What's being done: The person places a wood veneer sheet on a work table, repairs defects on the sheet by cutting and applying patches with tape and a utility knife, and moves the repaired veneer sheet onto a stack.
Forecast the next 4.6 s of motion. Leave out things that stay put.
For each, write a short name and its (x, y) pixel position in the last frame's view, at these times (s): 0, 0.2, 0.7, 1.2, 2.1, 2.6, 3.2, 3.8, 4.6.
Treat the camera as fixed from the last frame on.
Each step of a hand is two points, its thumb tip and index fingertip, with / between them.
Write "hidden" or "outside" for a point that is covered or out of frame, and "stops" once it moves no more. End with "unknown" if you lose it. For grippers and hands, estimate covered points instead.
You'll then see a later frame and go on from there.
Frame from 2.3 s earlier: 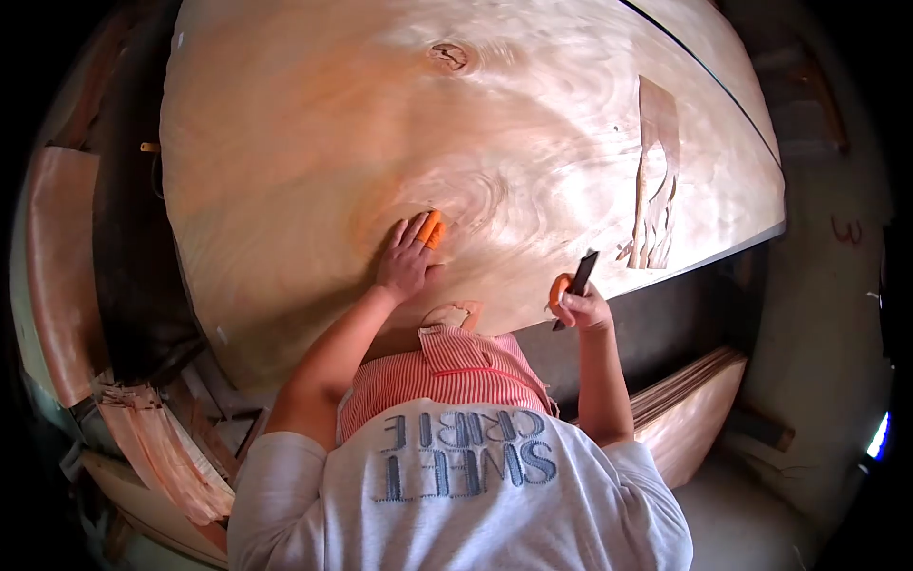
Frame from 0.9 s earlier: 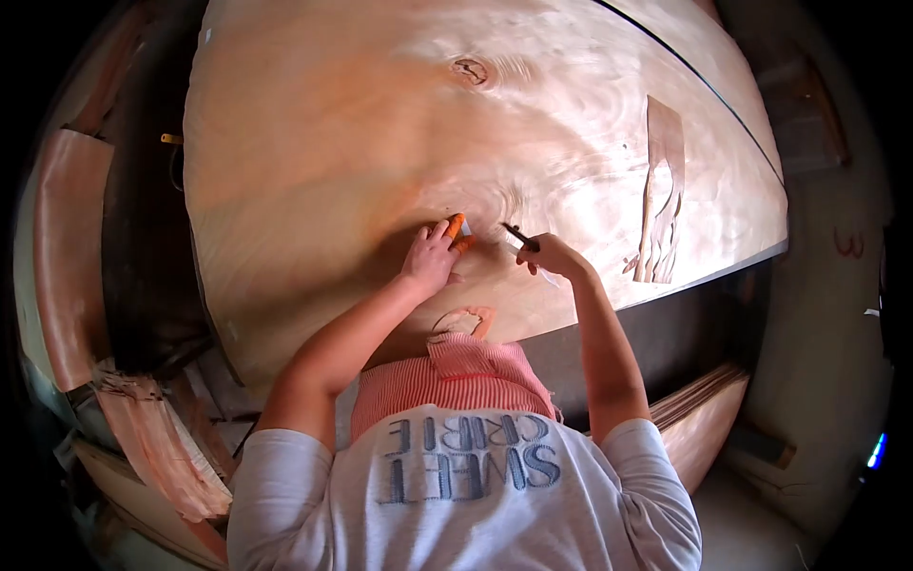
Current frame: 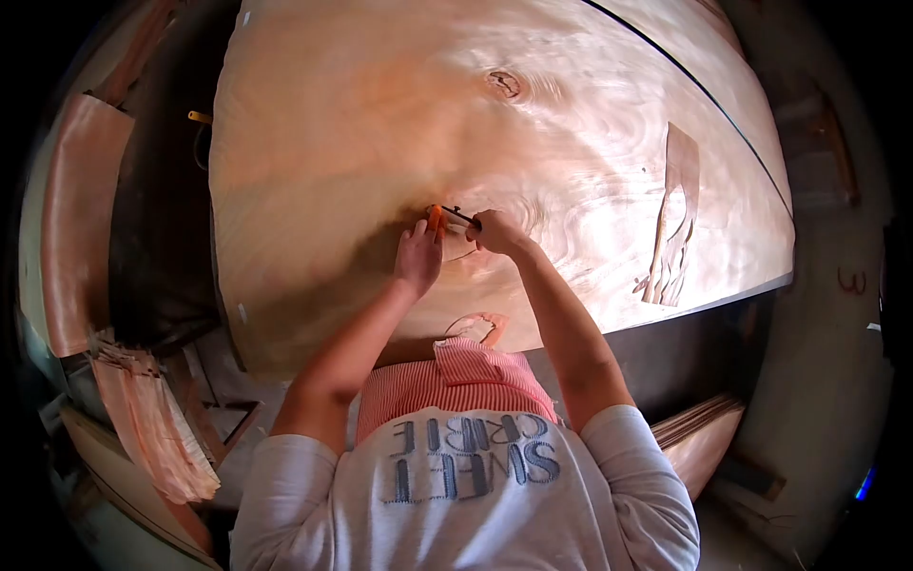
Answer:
black utility knife: (464, 218) (469, 222) (507, 256) (489, 268) (416, 237) (580, 287) (554, 284) (545, 275) (573, 309)
white tape strip: (455, 228) (457, 231) (477, 248) (475, 272) (539, 272) (571, 272) (541, 284) stops
left hand: (430, 245)/(438, 220) (429, 245)/(439, 217) (433, 242)/(441, 221) (460, 303)/(458, 269) (420, 283)/(408, 243) (501, 304)/(500, 270) (510, 335)/(522, 296) (524, 316)/(532, 282) (528, 328)/(541, 293)
right hand: (469, 230)/(473, 238) (472, 236)/(475, 243) (490, 260)/(489, 264) (488, 281)/(494, 286) (416, 247)/(429, 246) (574, 277)/(570, 272) (544, 292)/(547, 284) (537, 282)/(542, 280) (563, 311)/(560, 311)

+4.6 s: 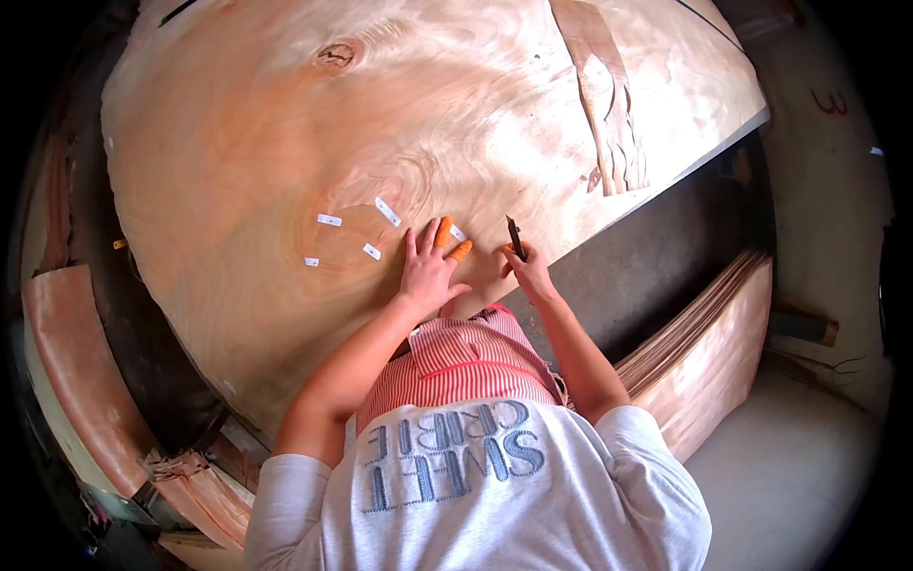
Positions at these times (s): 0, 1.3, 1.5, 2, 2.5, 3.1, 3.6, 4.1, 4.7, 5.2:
black utility knife: (516, 241) (648, 243) (677, 208) (679, 197) (673, 253) (668, 197) (688, 205) (689, 254) (565, 143) (582, 155)
large wood veneer sheet: (397, 107) (469, 66) (488, 67) (497, 77) (496, 91) (506, 98) (506, 91) (426, 73) stops
veneer strip with leaf-shaped cutouts: (601, 93) (601, 93) (601, 93) (601, 93) (601, 93) (601, 93) (651, 161) (573, 198) (313, 408) (275, 387)
left hand: (468, 286)/(465, 244) (461, 302)/(471, 303) (472, 304)/(478, 304) (481, 320)/(486, 322) (534, 363)/(541, 381) (628, 263)/(612, 263) (601, 249)/(587, 246) (521, 215)/(525, 212) (284, 463)/(274, 463) (249, 301)/(222, 270)
right hand: (505, 249)/(504, 250) (645, 247)/(639, 245) (686, 193)/(669, 191) (676, 180)/(676, 188) (670, 237)/(668, 242) (661, 197)/(662, 190) (684, 214)/(680, 206) (681, 262)/(676, 255) (573, 161)/(570, 147) (585, 167)/(584, 153)

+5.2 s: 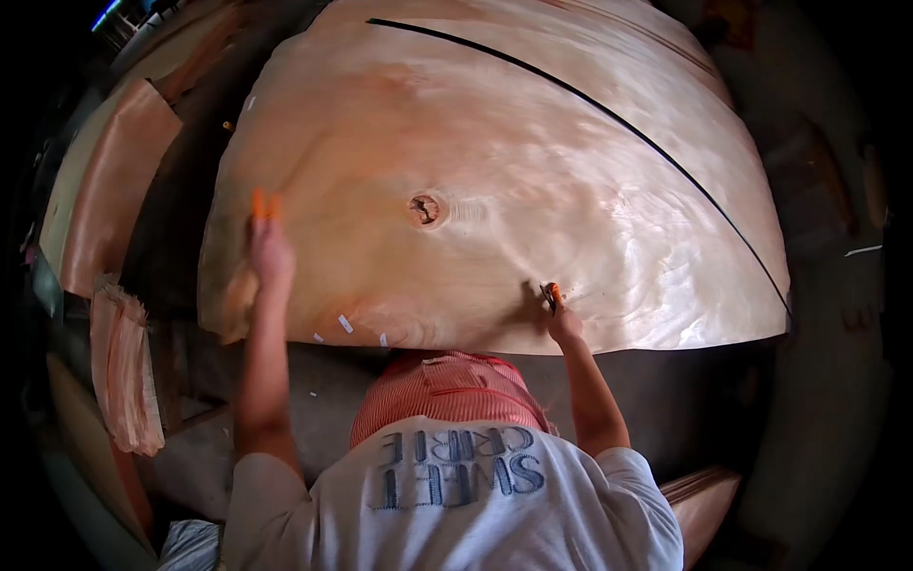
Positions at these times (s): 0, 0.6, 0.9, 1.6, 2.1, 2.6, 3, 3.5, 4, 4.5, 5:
black utility knife: (552, 300) (551, 289) (546, 270) (500, 223) (471, 198) (488, 275) (482, 256) (442, 259) (436, 272) (450, 218) (452, 222)
veneer strip with leaf-shaped cutouts: (242, 293) (384, 231) (401, 245) (419, 258) (315, 201) (372, 252) (371, 249) (361, 253) stops
left hand: (274, 224)/(275, 197) (416, 286)/(420, 256) (436, 315)/(427, 281) (380, 307)/(399, 313) (277, 197)/(285, 193) (353, 287)/(348, 303) (412, 246)/(407, 220) (391, 233)/(380, 213) (398, 235)/(387, 214) (403, 238)/(386, 213) (404, 239)/(395, 218)
right hand: (549, 309)/(556, 300) (550, 295)/(557, 279) (542, 280)/(552, 262) (491, 228)/(490, 223) (452, 189)/(451, 197) (471, 270)/(473, 275) (473, 262)/(482, 266) (446, 271)/(444, 254) (444, 280)/(442, 277) (475, 214)/(440, 224) (477, 222)/(444, 221)

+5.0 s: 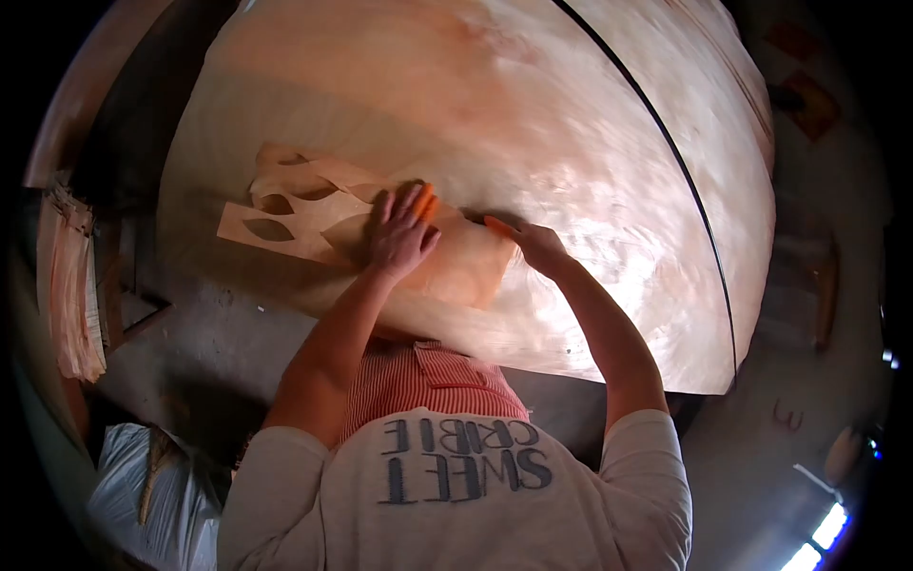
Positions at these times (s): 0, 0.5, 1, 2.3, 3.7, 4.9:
black utility knife: (499, 227) (495, 288) (520, 239) (506, 262) (816, 500) (792, 490)
veneer strip with leaf-shaped cutouts: (364, 226) (364, 226) (388, 227) (695, 50) stops
leaf-shaped veneer patch: hidden hidden (484, 247) (470, 247) (470, 247) (462, 240)
left hand: (439, 234)/(436, 203) (450, 244)/(460, 218) (447, 238)/(455, 212) (506, 235)/(511, 206) (465, 303)/(483, 263) (465, 301)/(480, 259)
right hand: (528, 238)/(492, 222) (493, 306)/(500, 292) (517, 249)/(520, 243) (500, 256)/(489, 260) (835, 492)/(836, 480) (813, 486)/(813, 478)

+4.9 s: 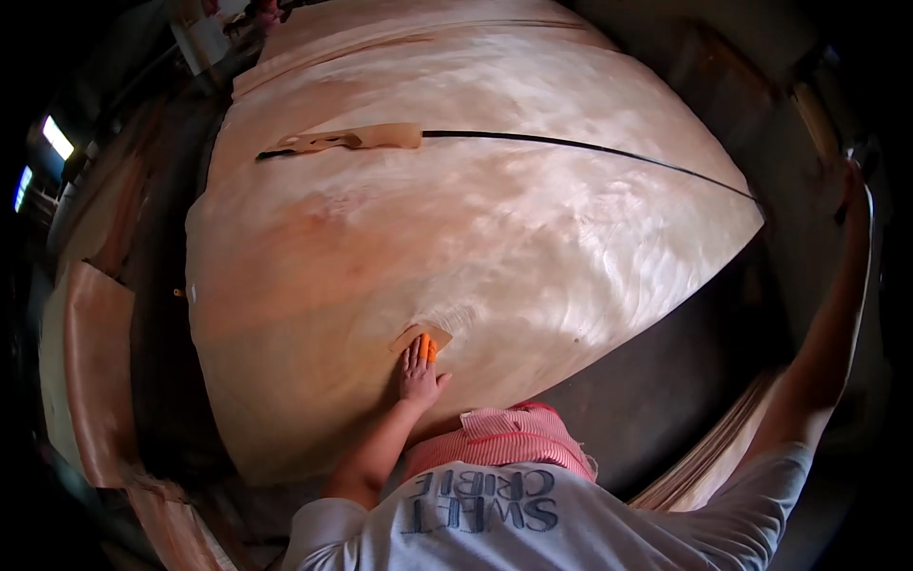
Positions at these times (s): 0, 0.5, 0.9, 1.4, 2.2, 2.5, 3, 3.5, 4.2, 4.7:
black utility knife: (845, 200) (663, 273) (602, 296) (470, 326) (478, 336) (494, 316) (420, 320) (410, 322) (461, 349) (462, 331)
white tape strip: hidden hidden (573, 333) (462, 337) (468, 344) (487, 335) (407, 333) (420, 342) (440, 355) (453, 339)
left hand: (449, 375)/(431, 342) (446, 372)/(428, 341) (453, 367)/(436, 339) (452, 365)/(437, 339) (460, 369)/(451, 338) (451, 362)/(435, 336) (426, 364)/(408, 345) (406, 350)/(399, 329) (419, 363)/(416, 351) (442, 380)/(436, 362)
right hand: (852, 167)/(845, 164) (649, 267)/(643, 261) (588, 301)/(589, 306) (465, 338)/(462, 330) (480, 348)/(485, 350) (491, 331)/(494, 335) (416, 336)/(422, 337) (420, 331)/(428, 330) (446, 355)/(449, 360) (465, 343)/(467, 343)

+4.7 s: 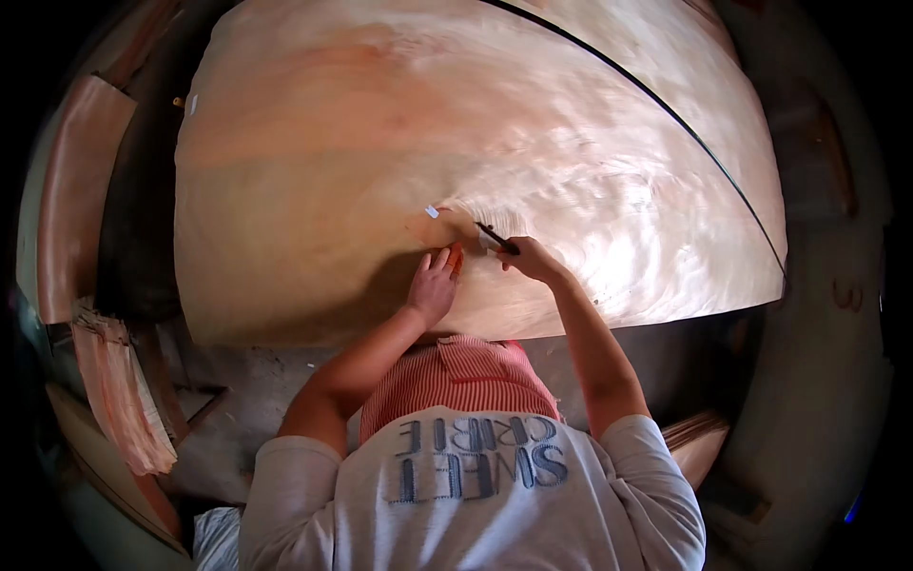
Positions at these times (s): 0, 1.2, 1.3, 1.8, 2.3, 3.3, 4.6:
black utility knife: (501, 240) (500, 246) (513, 253) (529, 225) (514, 163) (511, 167) (516, 278)
large wood veneer sheet: (485, 140) (479, 134) (485, 135) (489, 155) (464, 139) stops
white tape strip: (486, 244) (484, 244) (489, 241) (514, 226) hidden hidden hidden
left hand: (456, 284)/(457, 262) (385, 260)/(363, 224) (385, 278)/(363, 240) (457, 237)/(448, 197) (473, 194)/(476, 180) (477, 200)/(480, 195) (324, 332)/(332, 357)
right hand: (499, 255)/(499, 255) (486, 252)/(487, 250) (498, 260)/(499, 259) (514, 225)/(515, 224) (503, 175)/(513, 176) (500, 177)/(512, 183) (514, 288)/(520, 264)

